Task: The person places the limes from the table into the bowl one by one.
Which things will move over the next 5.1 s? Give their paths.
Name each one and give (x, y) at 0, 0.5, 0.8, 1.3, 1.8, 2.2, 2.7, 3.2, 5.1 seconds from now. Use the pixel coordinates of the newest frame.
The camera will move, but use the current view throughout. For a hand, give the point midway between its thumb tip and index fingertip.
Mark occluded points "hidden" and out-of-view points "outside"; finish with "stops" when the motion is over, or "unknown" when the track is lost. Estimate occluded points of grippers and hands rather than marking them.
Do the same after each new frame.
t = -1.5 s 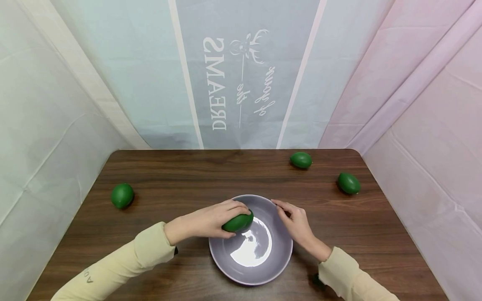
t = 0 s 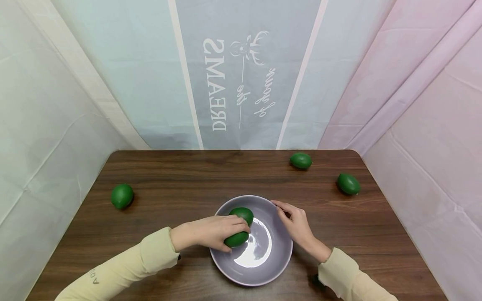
left hand: (243, 246) (242, 250) (242, 249) (244, 239) (239, 226) (233, 220) (228, 219) (219, 212) (192, 194)

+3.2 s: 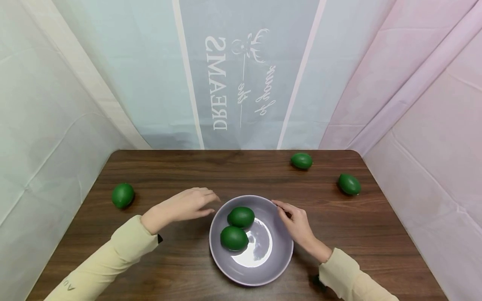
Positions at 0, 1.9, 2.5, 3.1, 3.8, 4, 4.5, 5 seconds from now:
left hand: (219, 208) (192, 190) (182, 184) (169, 177) (157, 175) (154, 175) (146, 175) (139, 173)

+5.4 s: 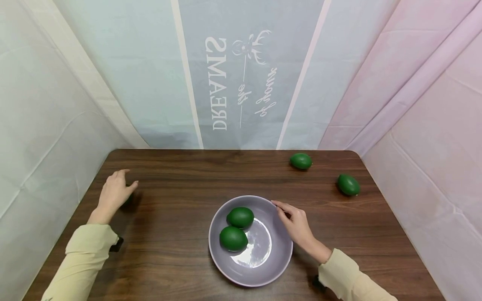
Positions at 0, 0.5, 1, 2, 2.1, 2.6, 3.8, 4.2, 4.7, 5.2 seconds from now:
green lime: (124, 197) (124, 197) (124, 197) (122, 194) (122, 194) (123, 192) (134, 185) (138, 183) (143, 181) (149, 181)
left hand: (132, 178) (128, 181) (127, 183) (127, 188) (127, 188) (128, 187) (140, 181) (143, 180) (149, 178) (155, 177)

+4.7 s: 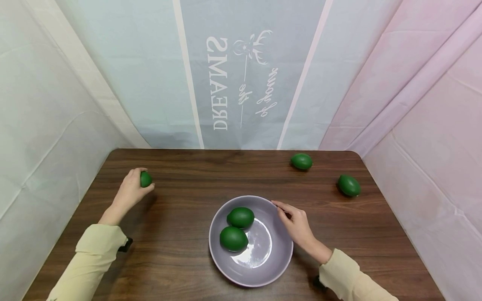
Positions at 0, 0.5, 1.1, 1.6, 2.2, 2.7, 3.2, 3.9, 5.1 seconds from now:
green lime: (143, 181) (149, 180) (155, 181) (159, 181) (164, 181) (170, 182) (176, 184) (183, 186) (196, 191)
left hand: (150, 177) (156, 176) (163, 178) (167, 177) (173, 178) (179, 180) (184, 181) (193, 184) (207, 190)

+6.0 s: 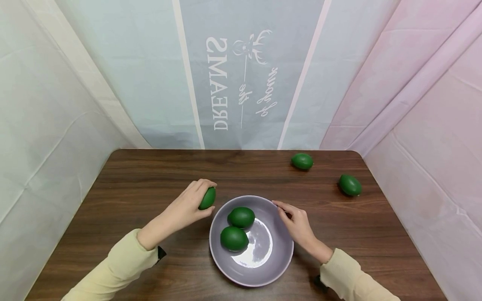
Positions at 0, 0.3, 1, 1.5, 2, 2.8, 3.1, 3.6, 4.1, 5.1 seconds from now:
green lime: (206, 198) (209, 201) (217, 208) (223, 214) (228, 220) (235, 231) (238, 237) (241, 247) (242, 256) (246, 263)
left hand: (217, 198) (221, 201) (229, 208) (234, 214) (239, 220) (247, 233) (250, 239) (252, 251) (254, 263) (257, 271)

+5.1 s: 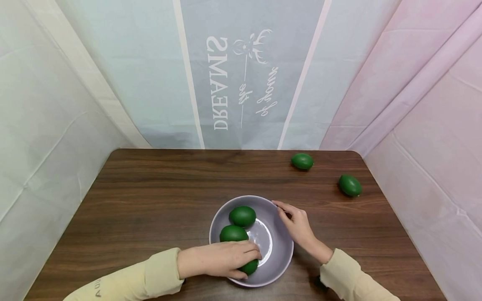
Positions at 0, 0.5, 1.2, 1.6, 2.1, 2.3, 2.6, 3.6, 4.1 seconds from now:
left hand: (257, 271) (259, 259) (250, 235) (245, 223) (240, 213) (237, 211) (235, 207) (233, 204) (232, 204)

